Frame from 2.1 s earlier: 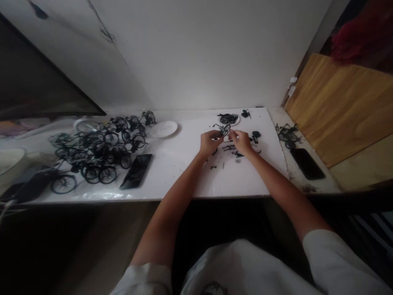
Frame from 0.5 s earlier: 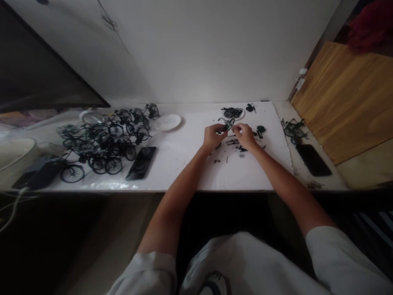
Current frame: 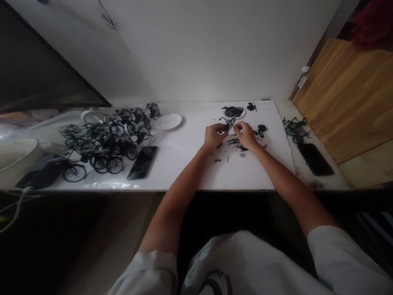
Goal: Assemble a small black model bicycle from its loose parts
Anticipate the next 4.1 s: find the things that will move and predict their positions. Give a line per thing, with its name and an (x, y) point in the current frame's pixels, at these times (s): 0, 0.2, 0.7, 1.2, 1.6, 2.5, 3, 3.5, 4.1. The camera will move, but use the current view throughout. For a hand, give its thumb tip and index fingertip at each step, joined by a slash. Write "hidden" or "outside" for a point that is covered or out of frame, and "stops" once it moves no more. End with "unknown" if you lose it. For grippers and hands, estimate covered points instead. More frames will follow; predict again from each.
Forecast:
left hand: (227, 131)/(227, 129) (227, 131)/(227, 129) (227, 131)/(227, 129) (227, 130)/(226, 129) (227, 131)/(227, 129) (227, 131)/(227, 129) (227, 131)/(227, 130) (228, 131)/(227, 130) (231, 129)/(231, 120)

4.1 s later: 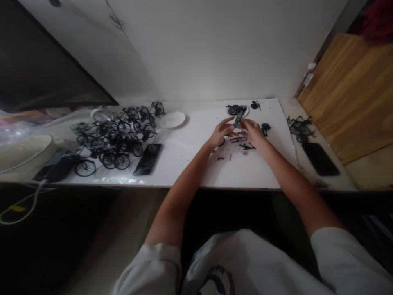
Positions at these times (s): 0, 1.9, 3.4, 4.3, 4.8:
black model bicycle frame with wheel: (238, 120) (233, 135) stops
left hand: (235, 128)/(235, 118) (236, 131)/(235, 119) (235, 131)/(233, 133) stops
right hand: (240, 119)/(241, 121) (234, 122)/(233, 130) (235, 123)/(234, 130) stops

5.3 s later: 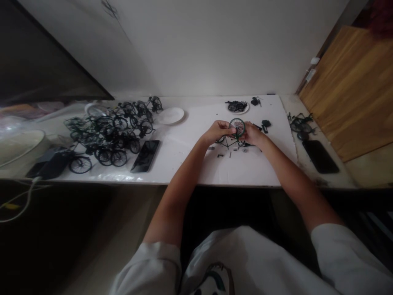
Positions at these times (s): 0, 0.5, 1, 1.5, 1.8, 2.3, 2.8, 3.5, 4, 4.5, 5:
black model bicycle frame with wheel: (235, 134) (234, 132) (235, 134) (235, 132) (231, 124) (227, 119) (213, 111) (216, 112) stops
left hand: (237, 131)/(234, 132) (235, 128)/(233, 130) (237, 131)/(232, 133) (237, 129)/(234, 129) (231, 118)/(231, 120) (225, 112)/(224, 114) (212, 106)/(209, 109) (220, 114)/(217, 111) (222, 115)/(219, 111) (217, 113)/(216, 111) (218, 115)/(217, 111)
right hand: (235, 124)/(240, 131) (237, 122)/(236, 126) (234, 126)/(238, 132) (235, 120)/(239, 128) (241, 110)/(244, 122) (245, 106)/(248, 118) (239, 120)/(241, 119) (228, 147)/(226, 145) (228, 144)/(227, 144) (244, 126)/(243, 127) (241, 139)/(239, 140)

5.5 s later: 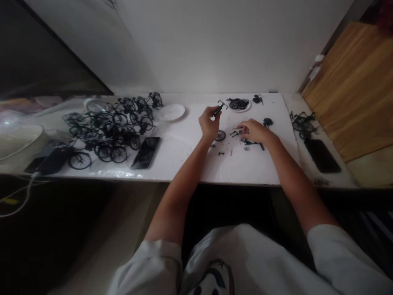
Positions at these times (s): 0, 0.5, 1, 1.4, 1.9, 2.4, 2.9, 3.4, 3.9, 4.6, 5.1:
black model bicycle frame with wheel: (217, 110) (218, 110) (219, 111) (219, 111) (219, 110) (221, 112) (227, 114) (230, 115) (232, 116) stops
left hand: (220, 112)/(219, 109) (220, 112)/(219, 109) (221, 112)/(220, 110) (221, 112)/(220, 110) (222, 112)/(220, 110) (221, 110)/(216, 112) (228, 112)/(225, 112) (231, 116)/(230, 114) (233, 118)/(232, 116) (233, 119)/(233, 116) (235, 122)/(234, 117)
right hand: (242, 137)/(238, 130) (236, 142)/(239, 138) (236, 140)/(237, 135) (236, 140)/(239, 138) (238, 140)/(235, 140) (234, 132)/(234, 131) (233, 124)/(228, 125) (234, 120)/(232, 119) (237, 115)/(238, 116) stops

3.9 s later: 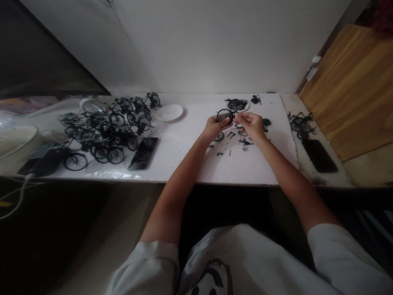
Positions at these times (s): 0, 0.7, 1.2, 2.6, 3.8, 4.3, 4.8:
right hand: (235, 116)/(236, 116) (235, 116)/(237, 117) (236, 116)/(237, 117) (232, 121)/(238, 117) (234, 122)/(235, 117) (235, 124)/(239, 122) (234, 125)/(239, 125)

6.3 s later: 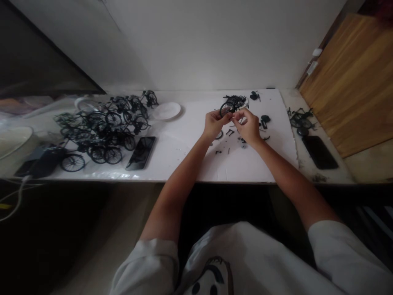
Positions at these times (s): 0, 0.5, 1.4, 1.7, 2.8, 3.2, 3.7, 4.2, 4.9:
black model bicycle frame with wheel: (229, 109) (223, 106) (221, 106) (221, 106) (231, 109) stops
left hand: (232, 113)/(231, 111) (225, 110)/(224, 105) (223, 110)/(223, 103) (224, 110)/(223, 104) (233, 115)/(233, 107) stops
right hand: (230, 117)/(236, 120) (239, 111)/(240, 110) (227, 141)/(226, 140) (226, 142)/(225, 142) (235, 111)/(236, 113) stops

